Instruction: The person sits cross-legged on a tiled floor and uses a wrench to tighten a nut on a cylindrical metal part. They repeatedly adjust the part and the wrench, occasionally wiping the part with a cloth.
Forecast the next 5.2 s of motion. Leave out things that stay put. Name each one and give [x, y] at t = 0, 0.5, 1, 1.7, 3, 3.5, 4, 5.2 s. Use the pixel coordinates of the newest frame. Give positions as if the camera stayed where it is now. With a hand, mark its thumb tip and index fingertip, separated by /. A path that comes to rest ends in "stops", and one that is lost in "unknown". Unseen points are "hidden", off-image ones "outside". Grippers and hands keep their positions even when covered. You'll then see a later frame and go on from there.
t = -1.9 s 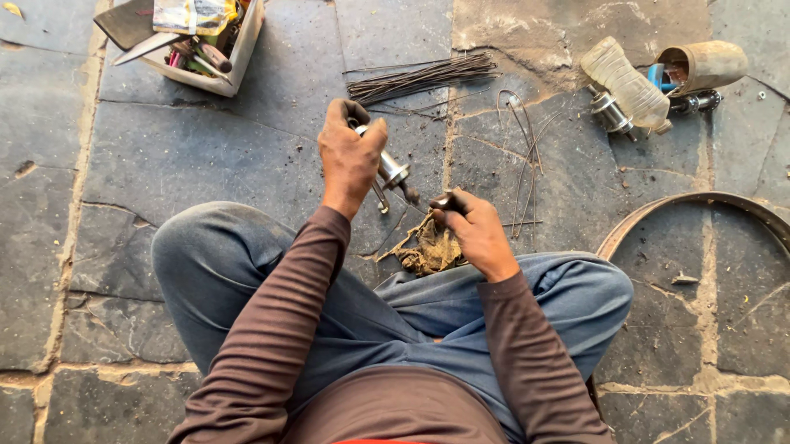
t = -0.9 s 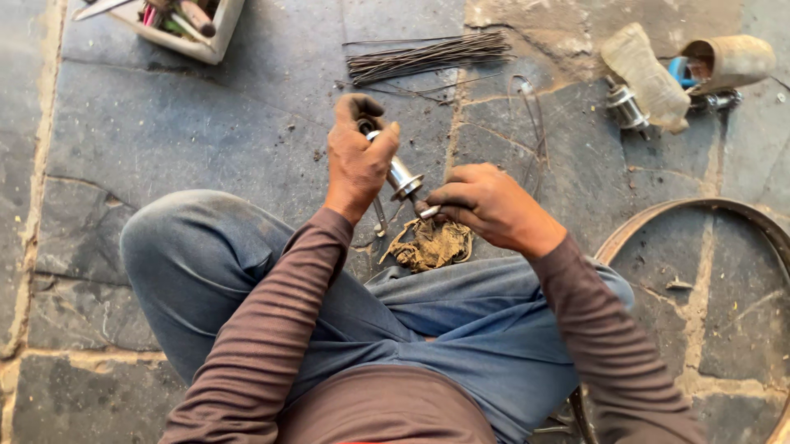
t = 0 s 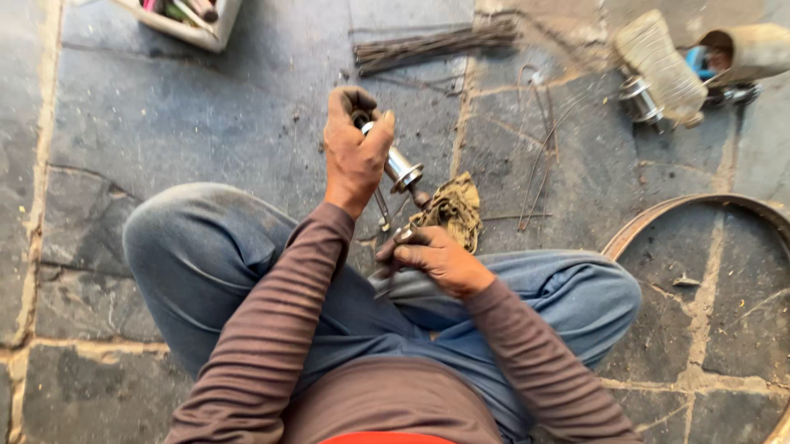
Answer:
silver bicycle wheel hub: [393, 159] [406, 152] [412, 157] stops
flat open-ended wrench: [396, 250] [443, 222] stops
right hand: [399, 254]/[388, 255] [430, 197]/[451, 178] [449, 192]/[456, 187] [449, 207]/[460, 181] [437, 196]/[447, 191] [440, 201]/[444, 194] [439, 181]/[428, 204] [452, 176]/[439, 188]

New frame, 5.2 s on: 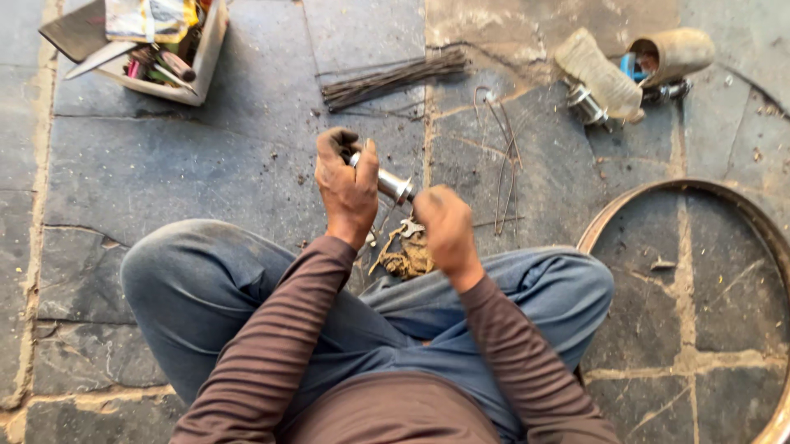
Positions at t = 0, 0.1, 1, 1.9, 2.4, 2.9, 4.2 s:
right hand: [428, 192]/[418, 205] [424, 188]/[411, 214] [422, 197]/[421, 197] [410, 206]/[417, 193] [490, 174]/[483, 186] [418, 209]/[425, 191] [433, 198]/[421, 204]

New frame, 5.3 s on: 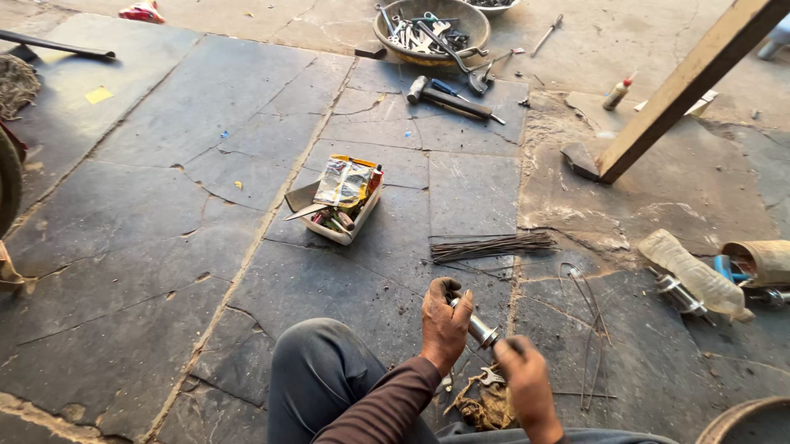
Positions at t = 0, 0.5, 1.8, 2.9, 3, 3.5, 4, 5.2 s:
silver bicycle wheel hub: [476, 326] [477, 325] [496, 310] [494, 324] [492, 323] [517, 328] [509, 326] [473, 313]
L-shaped socket wrench: hidden hidden hidden [442, 360] [442, 359] [456, 339] [456, 352] [455, 347]
left hand: [469, 290]/[455, 284] [472, 293]/[458, 286] [502, 307]/[499, 277] [455, 284]/[473, 288] [456, 286]/[474, 285] [462, 292]/[481, 287] [475, 302]/[485, 291] [440, 274]/[448, 282]
right hand: [509, 338]/[493, 348] [509, 336]/[498, 347] [484, 357]/[478, 340] [533, 350]/[538, 341] [532, 351]/[537, 341] [563, 350]/[562, 343] [546, 351]/[540, 346] [500, 350]/[502, 341]

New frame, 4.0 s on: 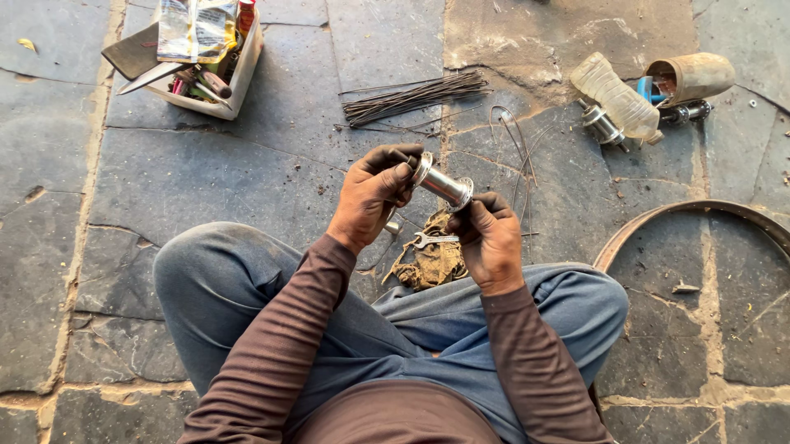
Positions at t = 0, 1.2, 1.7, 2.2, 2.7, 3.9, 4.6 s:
silver bicycle wheel hub: [442, 185] [404, 178] [410, 186] [410, 185] [431, 184] [424, 188] [427, 193]
left hand: [404, 166]/[413, 151] [360, 140]/[372, 147] [364, 143]/[392, 146] [370, 145]/[395, 150] [392, 154]/[402, 149] stops
right hand: [479, 203]/[473, 199] [434, 211]/[435, 202] [441, 207]/[438, 202] [440, 207]/[443, 200] [465, 198]/[445, 205] [439, 215]/[440, 213] [439, 219]/[445, 216]

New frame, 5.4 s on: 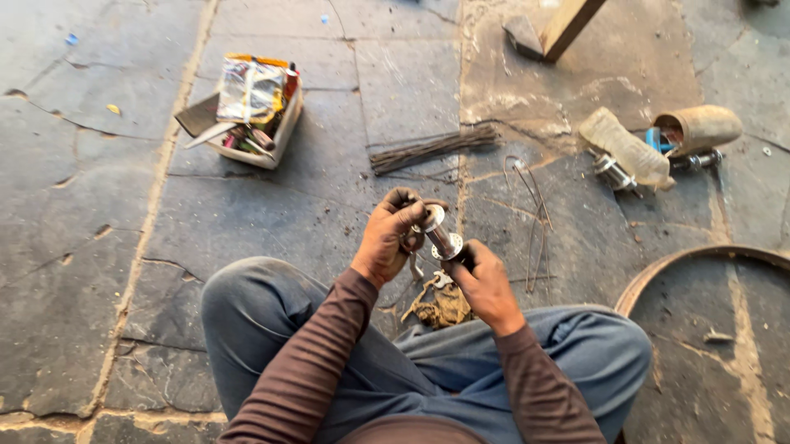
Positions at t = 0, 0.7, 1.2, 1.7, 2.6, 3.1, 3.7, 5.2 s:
silver bicycle wheel hub: [439, 234] [410, 234] [398, 233] [399, 230] [428, 232] [439, 230] [430, 229] [443, 235]
L-shaped socket wrench: [413, 261] [394, 257] [383, 253] [384, 251] [406, 256] [408, 257] [406, 255] hidden
left hand: [418, 201]/[414, 199] [387, 201]/[388, 200] [381, 198]/[380, 196] [383, 193]/[384, 192] [407, 197]/[409, 193] [411, 202]/[420, 186] [404, 196]/[410, 191] [413, 201]/[428, 197]
right hand: [452, 262]/[455, 259] [425, 264]/[434, 254] [410, 256]/[425, 261] [411, 253]/[421, 250] [442, 263]/[442, 262] [453, 260]/[447, 257] [448, 255]/[449, 257] [464, 264]/[457, 285]

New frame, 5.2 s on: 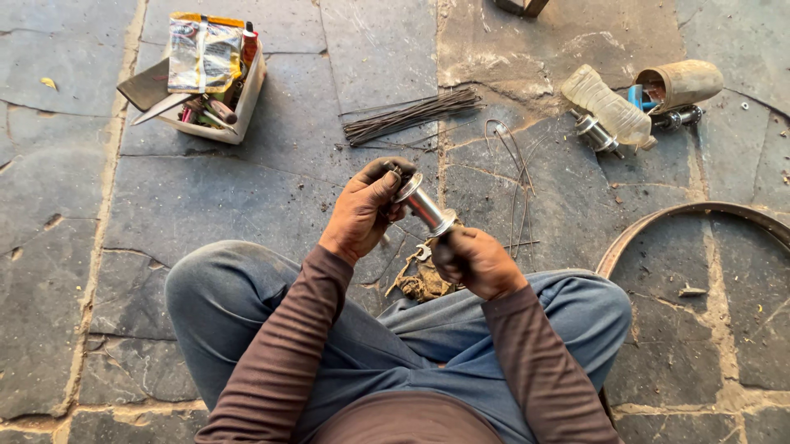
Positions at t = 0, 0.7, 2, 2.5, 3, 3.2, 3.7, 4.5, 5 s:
silver bicycle wheel hub: [425, 206] [416, 204] [410, 200] [408, 199] [405, 199] [411, 211] [409, 197] [415, 206] [397, 196]
left hand: [391, 172]/[407, 167] [389, 168]/[393, 166] [381, 160]/[385, 160] [378, 156]/[380, 156] [375, 157]/[383, 160] [383, 164]/[397, 168] [383, 155]/[393, 159] [386, 161]/[404, 154] [386, 156]/[403, 152]
right hand: [447, 235]/[441, 256] [432, 233]/[433, 243] [433, 228]/[430, 232] [430, 228]/[434, 233] [427, 234]/[427, 237] [432, 250]/[419, 256] [428, 231]/[430, 231] [421, 240]/[415, 238] [426, 254]/[419, 244]

